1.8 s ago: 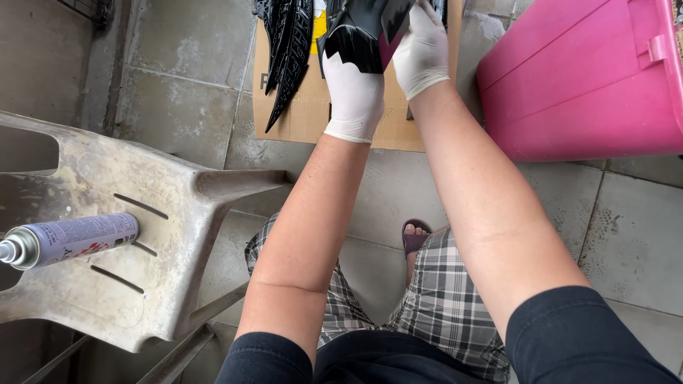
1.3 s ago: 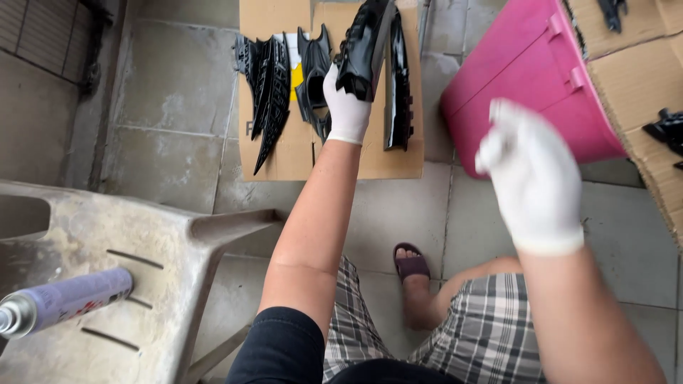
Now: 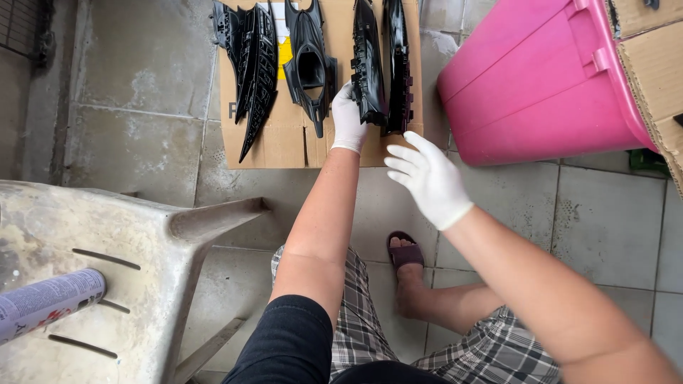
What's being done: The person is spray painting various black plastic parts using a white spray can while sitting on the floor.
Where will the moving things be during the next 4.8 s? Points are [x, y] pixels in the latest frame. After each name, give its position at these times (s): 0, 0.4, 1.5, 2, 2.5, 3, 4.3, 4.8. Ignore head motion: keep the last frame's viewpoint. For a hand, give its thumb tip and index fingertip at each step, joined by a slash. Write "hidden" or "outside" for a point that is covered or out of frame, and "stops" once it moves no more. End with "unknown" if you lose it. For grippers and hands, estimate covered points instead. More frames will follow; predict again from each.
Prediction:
long glossy black plastic shell: [368, 64] [362, 68] [359, 77] stops
left hand: [377, 85]/[373, 81] [365, 95]/[364, 85] [359, 101]/[356, 93] [354, 103]/[354, 97] [334, 131]/[341, 124] [326, 125]/[342, 122] [337, 122]/[344, 115] [333, 123]/[340, 117]
right hand: [421, 142]/[408, 137] [407, 135]/[382, 129] [397, 142]/[375, 129] [397, 144]/[375, 131] [394, 146]/[374, 135] [392, 148]/[374, 138] [401, 170]/[381, 162] [396, 170]/[377, 164]

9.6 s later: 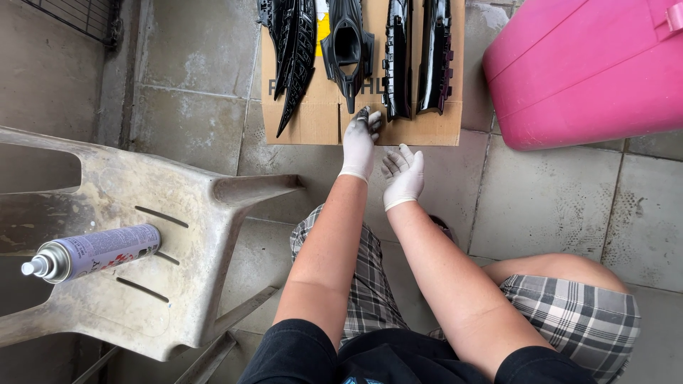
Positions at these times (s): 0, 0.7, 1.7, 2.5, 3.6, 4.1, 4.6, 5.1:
black forked plastic part with oval opening: [347, 41] [347, 41] [347, 41] [347, 41] [345, 40] [345, 43] [344, 35] [431, 94]
left hand: [364, 112]/[370, 107] [362, 162]/[384, 156] [314, 175]/[374, 170] [375, 189]/[383, 194] [344, 91]/[352, 98] [349, 94]/[353, 94] [343, 122]/[346, 119] [374, 201]/[370, 195]
right hand: [420, 151]/[400, 145] [438, 107]/[385, 96] [365, 195]/[361, 164] [359, 210]/[353, 179] [363, 266]/[360, 233] [363, 254]/[359, 219] [376, 196]/[371, 157] [471, 65]/[462, 34]

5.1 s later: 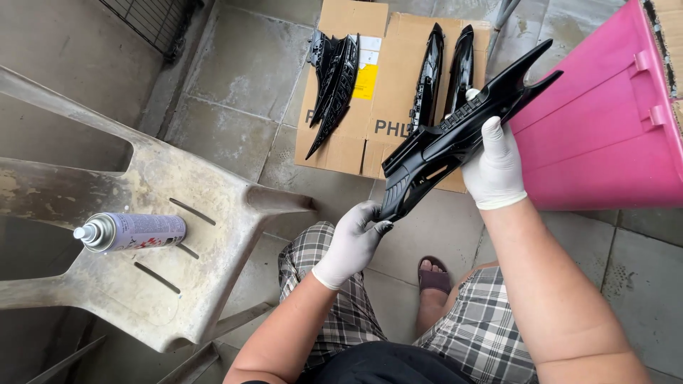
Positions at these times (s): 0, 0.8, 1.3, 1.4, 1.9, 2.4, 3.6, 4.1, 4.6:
black forked plastic part with oval opening: [454, 137] [400, 164] [375, 157] [358, 190] [362, 208] [359, 201] [441, 192] [436, 187] [445, 199]
left hand: [391, 222]/[387, 216] [359, 196]/[385, 182] [342, 199]/[362, 189] [334, 209]/[357, 186] [345, 212]/[360, 205] [338, 193]/[369, 191] [340, 201]/[382, 186] [367, 199]/[367, 176] [382, 194]/[375, 168]
right hand: [491, 118]/[485, 93] [462, 124]/[452, 137] [366, 226]/[352, 171] [423, 172]/[429, 105] [406, 188]/[406, 125] [452, 197]/[436, 135] [500, 148]/[483, 129] [493, 143]/[497, 119] [503, 171]/[525, 130]

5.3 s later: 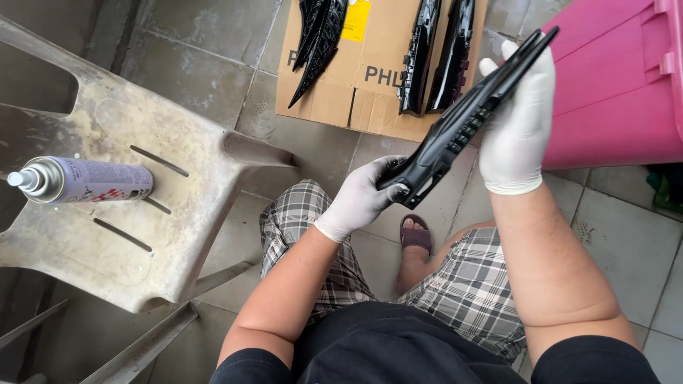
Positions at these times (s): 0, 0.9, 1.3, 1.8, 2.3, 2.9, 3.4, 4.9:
black forked plastic part with oval opening: [464, 123] [430, 131] [431, 135] [397, 111] [406, 68] [362, 85] [451, 82] [416, 88]
left hand: [404, 187]/[407, 158] [380, 183]/[392, 192] [363, 194]/[402, 195] [361, 163]/[392, 173] [361, 154]/[381, 153] [349, 141]/[357, 137] [339, 149]/[335, 126] [344, 184]/[364, 176]
right hand: [545, 81]/[536, 35] [511, 62]/[498, 42] [516, 70]/[489, 52] [419, 152]/[453, 68] [357, 211]/[357, 118] [359, 233]/[350, 160] [464, 78]/[455, 56] [484, 82]/[440, 55]

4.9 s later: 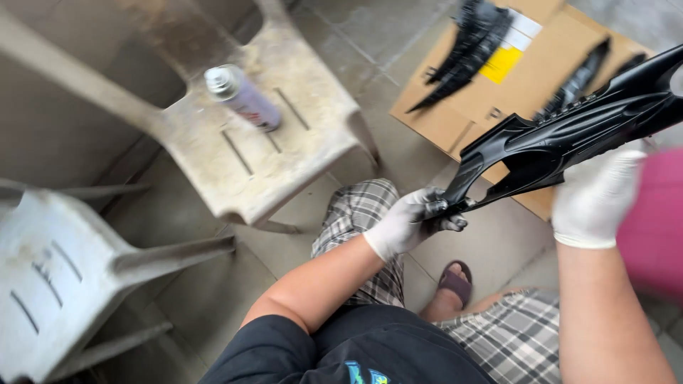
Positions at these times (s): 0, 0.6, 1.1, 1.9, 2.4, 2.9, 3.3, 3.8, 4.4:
black forked plastic part with oval opening: [560, 139] [472, 140] [495, 200] outside outside outside outside outside outside
white and lavender spray can: [243, 98] [217, 80] outside hidden hidden hidden hidden hidden hidden
left hand: [439, 195]/[458, 198] [417, 228]/[424, 224] [395, 262]/[394, 259] outside outside outside outside outside outside
right hand: [642, 157]/[601, 119] [215, 117]/[205, 36] unknown

